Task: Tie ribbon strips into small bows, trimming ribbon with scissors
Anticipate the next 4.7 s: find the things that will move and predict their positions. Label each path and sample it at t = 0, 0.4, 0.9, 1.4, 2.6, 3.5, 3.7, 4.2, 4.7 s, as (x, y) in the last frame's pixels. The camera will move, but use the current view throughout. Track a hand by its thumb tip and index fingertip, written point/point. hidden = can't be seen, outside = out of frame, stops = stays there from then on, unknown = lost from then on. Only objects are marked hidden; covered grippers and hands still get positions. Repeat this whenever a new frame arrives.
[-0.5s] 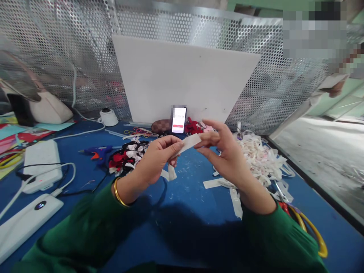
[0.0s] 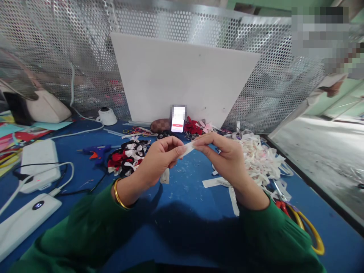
left hand: (191, 146)/(183, 151) (194, 152)/(185, 154) (190, 149)/(184, 153) (186, 148)/(183, 152) (192, 150)/(186, 152) (187, 148)/(185, 153) (187, 149)/(188, 153) (188, 150)/(193, 152) (190, 154)/(195, 157)
right hand: (198, 145)/(196, 147) (199, 144)/(198, 147) (198, 145)/(195, 139) (189, 152)/(192, 156) (202, 141)/(205, 145) (190, 152)/(195, 157) (188, 152)/(191, 156) (190, 148)/(194, 155) (190, 151)/(192, 149)

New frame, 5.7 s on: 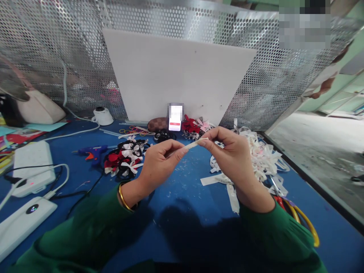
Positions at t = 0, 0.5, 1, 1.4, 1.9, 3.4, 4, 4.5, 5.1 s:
cream ribbon strip: (192, 145) (186, 149) (189, 147) (192, 151) (190, 145) (189, 148) (189, 146) (193, 145) (193, 144)
left hand: (187, 150)/(186, 152) (185, 147)/(184, 152) (184, 150)/(190, 153) (187, 154)/(193, 158) (184, 147)/(182, 147) (186, 150)/(190, 152) (185, 144)/(186, 151) (192, 157)/(180, 154) (186, 149)/(178, 154)
right hand: (200, 139)/(203, 144) (184, 152)/(189, 157) (189, 147)/(194, 151) (186, 152)/(190, 151) (202, 139)/(206, 141) (188, 148)/(194, 154) (190, 144)/(193, 149) (205, 138)/(207, 140) (205, 139)/(206, 142)

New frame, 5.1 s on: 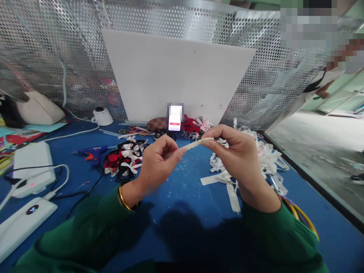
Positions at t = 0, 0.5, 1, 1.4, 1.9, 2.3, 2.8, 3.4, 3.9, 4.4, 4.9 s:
cream ribbon strip: (193, 144) (185, 154) (186, 146) (189, 146) (187, 145) (192, 143) (192, 143) (188, 152) (186, 148) (190, 143) (189, 147)
left hand: (185, 149)/(177, 154) (182, 147)/(181, 152) (184, 147)/(186, 147) (184, 150)/(189, 149) (181, 143)/(182, 145) (181, 151)/(182, 152) (184, 149)/(178, 153) (180, 146)/(181, 151) (183, 148)/(187, 147) (176, 144)/(180, 147) (189, 154)/(187, 149)
right hand: (204, 139)/(206, 142) (187, 155)/(191, 159) (188, 147)/(188, 154) (187, 146)/(185, 140) (193, 142)/(195, 145) (203, 136)/(205, 138) (202, 137)/(204, 139) (189, 151)/(193, 154) (186, 149)/(187, 152) (201, 140)/(205, 143) (199, 143)/(203, 146)

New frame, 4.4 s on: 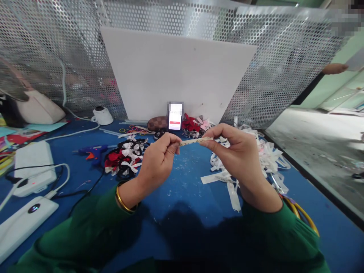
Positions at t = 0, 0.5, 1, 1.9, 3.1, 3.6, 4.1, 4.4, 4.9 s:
cream ribbon strip: (191, 141) (190, 145) (189, 147) (192, 145) (192, 147) (187, 143) (192, 142) (193, 142) (188, 148)
left hand: (177, 142)/(181, 146) (190, 152)/(188, 148) (192, 154)/(183, 148) (185, 147)/(182, 140) (184, 150)/(192, 149) (179, 140)/(180, 136) (187, 147)/(180, 152) (186, 145)/(179, 146) (186, 146)/(184, 149)
right hand: (202, 139)/(207, 141) (200, 141)/(205, 144) (197, 143)/(201, 145) (198, 142)/(203, 144) (191, 146)/(191, 140) (198, 139)/(200, 143) (201, 138)/(203, 141) (200, 139)/(202, 143) (186, 150)/(190, 154)

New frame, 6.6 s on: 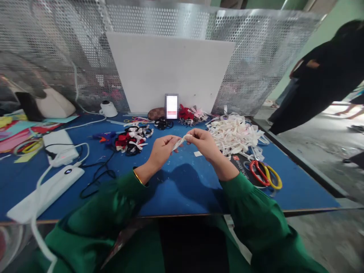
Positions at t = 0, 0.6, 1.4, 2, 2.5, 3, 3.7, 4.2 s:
cream ribbon strip: (181, 140) (177, 151) (180, 150) (181, 150) (179, 153) (180, 152) stops
left hand: (180, 138)/(183, 143) (181, 156)/(174, 147) (179, 154)/(174, 156) (178, 153)/(175, 150) (178, 153)/(180, 153) (177, 155)/(181, 154) (179, 153)/(176, 155) (179, 152)/(176, 150)
right hand: (185, 137)/(188, 140) (181, 149)/(184, 152) (183, 149)/(184, 152) (183, 149)/(183, 152) (178, 153)/(180, 155) (179, 152)/(177, 150) (182, 149)/(183, 152) (182, 149)/(183, 152)

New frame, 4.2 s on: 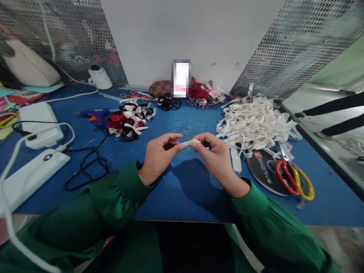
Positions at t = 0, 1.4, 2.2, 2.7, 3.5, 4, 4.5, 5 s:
cream ribbon strip: (191, 143) (187, 147) (188, 148) (188, 148) (186, 148) (186, 150) (183, 154) (183, 153)
left hand: (188, 145)/(183, 140) (183, 148)/(188, 150) (184, 150)/(181, 159) (187, 145)/(184, 157) (185, 144)/(181, 157) (188, 147)/(178, 158) (186, 147)/(177, 159) (187, 146)/(176, 160)
right hand: (193, 141)/(194, 144) (186, 145)/(188, 150) (185, 147)/(188, 152) (184, 147)/(187, 150) (182, 149)/(189, 153) (179, 153)/(190, 159) (183, 152)/(191, 163) (184, 149)/(193, 160)

